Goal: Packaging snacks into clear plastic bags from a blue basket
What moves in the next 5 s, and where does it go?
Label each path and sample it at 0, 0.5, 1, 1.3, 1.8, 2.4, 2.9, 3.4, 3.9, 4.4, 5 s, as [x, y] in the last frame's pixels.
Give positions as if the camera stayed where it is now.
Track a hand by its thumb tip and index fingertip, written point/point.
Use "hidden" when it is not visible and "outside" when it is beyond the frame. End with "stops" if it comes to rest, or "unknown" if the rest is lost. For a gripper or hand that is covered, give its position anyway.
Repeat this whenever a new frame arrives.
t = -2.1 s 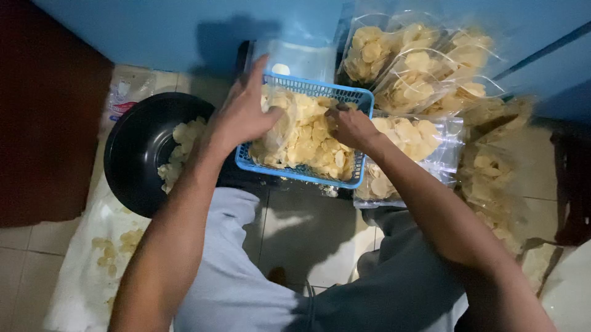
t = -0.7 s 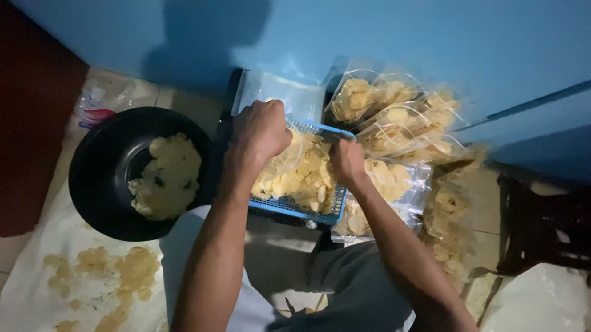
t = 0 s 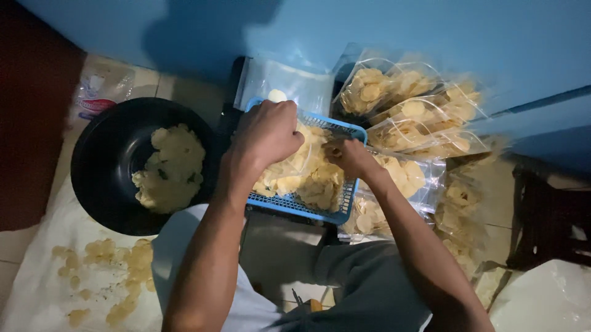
clear plastic zip bag with chips: [292, 157] [284, 158] [283, 161] [282, 165] [292, 164] [286, 166] [291, 165] [281, 166] [287, 167] [287, 174] [285, 175]
left hand: [295, 132]/[288, 131] [288, 134]/[280, 130] [289, 133]/[283, 130] [287, 137]/[283, 133] [293, 137]/[290, 135] [288, 134]/[289, 134] [291, 139]/[284, 133] [289, 137]/[278, 136] [296, 136]/[282, 136] [295, 154]/[283, 171] [295, 155]/[285, 171]
right hand: [325, 159]/[330, 153] [325, 157]/[328, 151] [325, 151]/[328, 149] [331, 150]/[333, 150] [321, 158]/[328, 156] [330, 148]/[336, 146] [315, 147]/[321, 147] [334, 141]/[329, 125] [325, 152]/[325, 147] [328, 146]/[325, 128] [329, 133]/[329, 122]

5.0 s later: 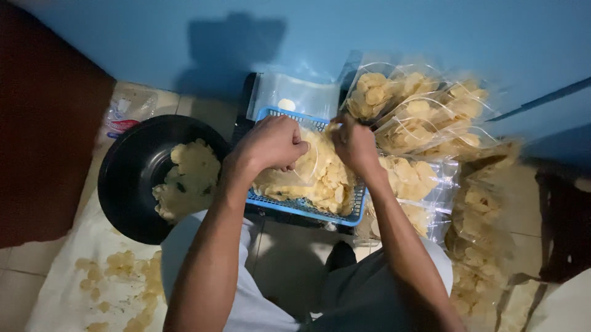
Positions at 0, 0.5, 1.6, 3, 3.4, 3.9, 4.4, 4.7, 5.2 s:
left hand: [303, 148]/[294, 164] [297, 146]/[288, 157] [286, 139]/[273, 152] [292, 139]/[284, 146] [293, 140]/[284, 147] [292, 141]/[285, 149] [292, 140]/[283, 148] [294, 142]/[286, 149] [305, 146]/[296, 158]
right hand: [336, 132]/[336, 122] [319, 146]/[324, 130] [344, 181]/[350, 182] [327, 162]/[327, 156] [337, 150]/[345, 150] [343, 160]/[345, 165] [337, 158]/[339, 156] [342, 153]/[350, 153] [328, 149]/[330, 132]

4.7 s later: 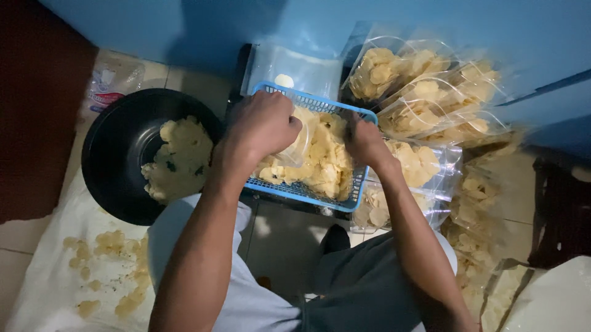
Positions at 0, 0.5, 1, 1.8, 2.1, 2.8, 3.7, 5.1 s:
left hand: [293, 120]/[284, 127] [306, 125]/[294, 138] [292, 123]/[281, 141] [294, 126]/[284, 143] stops
right hand: [343, 133]/[352, 134] [331, 129]/[334, 109] [357, 111]/[355, 111] [334, 148]/[338, 143] [331, 146]/[330, 138] [331, 143]/[327, 139] [334, 132]/[331, 124] [344, 105]/[334, 121]

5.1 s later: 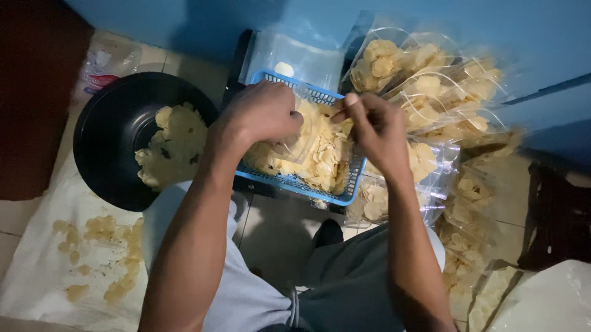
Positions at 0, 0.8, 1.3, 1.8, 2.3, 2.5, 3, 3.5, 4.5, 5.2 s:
left hand: [292, 119]/[279, 133] [285, 115]/[273, 138] [289, 117]/[277, 140] [288, 113]/[276, 134] [289, 105]/[279, 124] [289, 115]/[277, 137] [286, 109]/[277, 130] [289, 114]/[280, 127] stops
right hand: [342, 95]/[331, 112] [336, 132]/[338, 128] [326, 142]/[329, 136] [318, 147]/[325, 145] [325, 159]/[322, 144] [313, 159]/[319, 158] [307, 150]/[318, 151] [307, 123]/[319, 100] [322, 184]/[327, 133] [317, 158]/[316, 131]

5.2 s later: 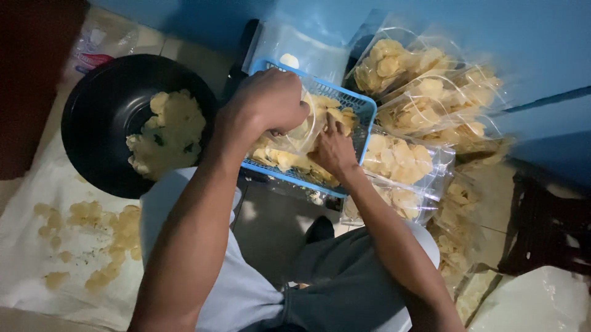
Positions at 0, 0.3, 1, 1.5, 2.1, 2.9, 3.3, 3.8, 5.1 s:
clear plastic zip bag with chips: [295, 131] [290, 132] [291, 129] [287, 130] [287, 129] [289, 128] [287, 131] [279, 132] [292, 129]
left hand: [297, 104]/[283, 123] [298, 100]/[285, 109] [293, 102]/[280, 123] [295, 96]/[284, 108] [292, 102]/[279, 120] [292, 100]/[282, 120] [294, 105]/[272, 112] [275, 108]/[266, 119] [302, 100]/[288, 122]
right hand: [317, 152]/[318, 126] [331, 127]/[332, 112] [342, 121]/[341, 117] [331, 129]/[333, 127] [338, 131]/[336, 126] [337, 132]/[333, 122] [327, 131]/[333, 128] [354, 124]/[352, 108] [334, 133]/[338, 122]

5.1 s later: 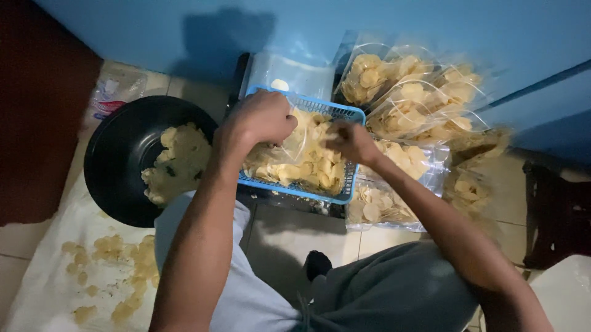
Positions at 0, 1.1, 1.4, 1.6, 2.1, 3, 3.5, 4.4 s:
left hand: [288, 117]/[279, 138] [284, 122]/[274, 140] [286, 121]/[278, 140] [288, 118]/[275, 127] [286, 118]/[264, 126] [284, 119]/[263, 128] [285, 119]/[266, 127] [287, 119]/[270, 125]
right hand: [326, 144]/[328, 133] [330, 149]/[334, 136] [302, 171]/[311, 122] [314, 150]/[315, 132] [334, 126]/[324, 133] [337, 122]/[326, 125] [321, 139]/[315, 133] [316, 155]/[309, 144]

